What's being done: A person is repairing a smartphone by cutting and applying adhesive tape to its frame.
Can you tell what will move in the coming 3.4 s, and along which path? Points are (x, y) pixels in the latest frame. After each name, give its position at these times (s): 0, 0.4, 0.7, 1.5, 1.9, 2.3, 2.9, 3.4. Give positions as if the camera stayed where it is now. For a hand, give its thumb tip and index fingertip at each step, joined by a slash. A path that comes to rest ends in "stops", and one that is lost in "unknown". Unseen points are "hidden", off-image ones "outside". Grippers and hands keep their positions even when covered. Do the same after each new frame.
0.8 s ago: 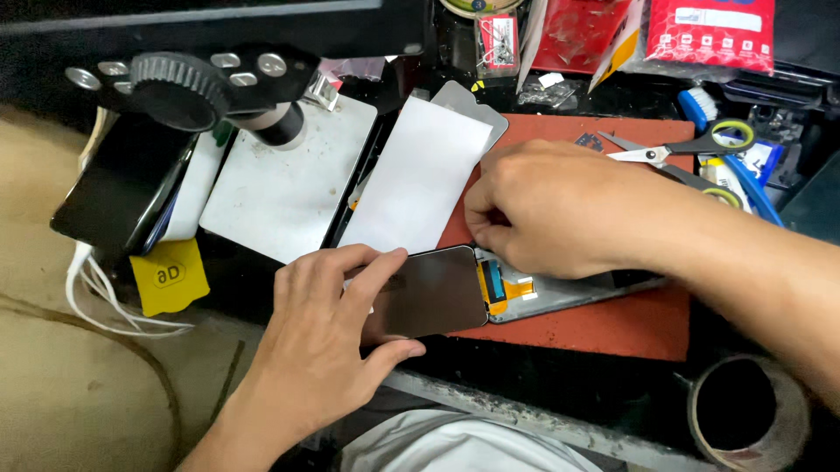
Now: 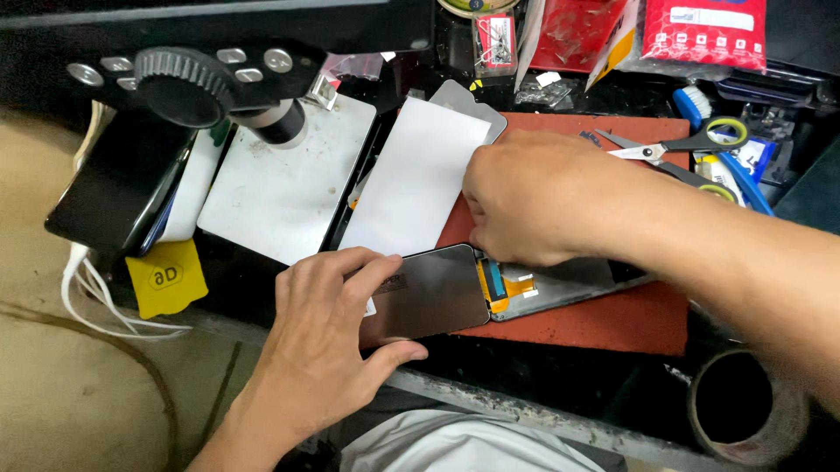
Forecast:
phone display panel with orange flex cable: (425, 294) (421, 295) (424, 302) (422, 301) (423, 301) (424, 308) (444, 310) (452, 301)
open smartphone frame: (572, 278) (573, 267) (562, 277) (560, 281) (560, 282) (573, 257) stops
left hand: (422, 354)/(396, 264) (421, 356)/(394, 265) (425, 365)/(397, 264) (428, 366)/(394, 264) (427, 365)/(394, 265) (429, 364)/(397, 264) (457, 242)/(464, 238) (459, 245)/(473, 238)
right hand: (489, 230)/(502, 236) (525, 209)/(533, 223) (493, 237)/(482, 232) (473, 236)/(484, 245) (473, 234)/(485, 243) (683, 130)/(676, 124) (592, 172)/(576, 151) (751, 130)/(730, 113)

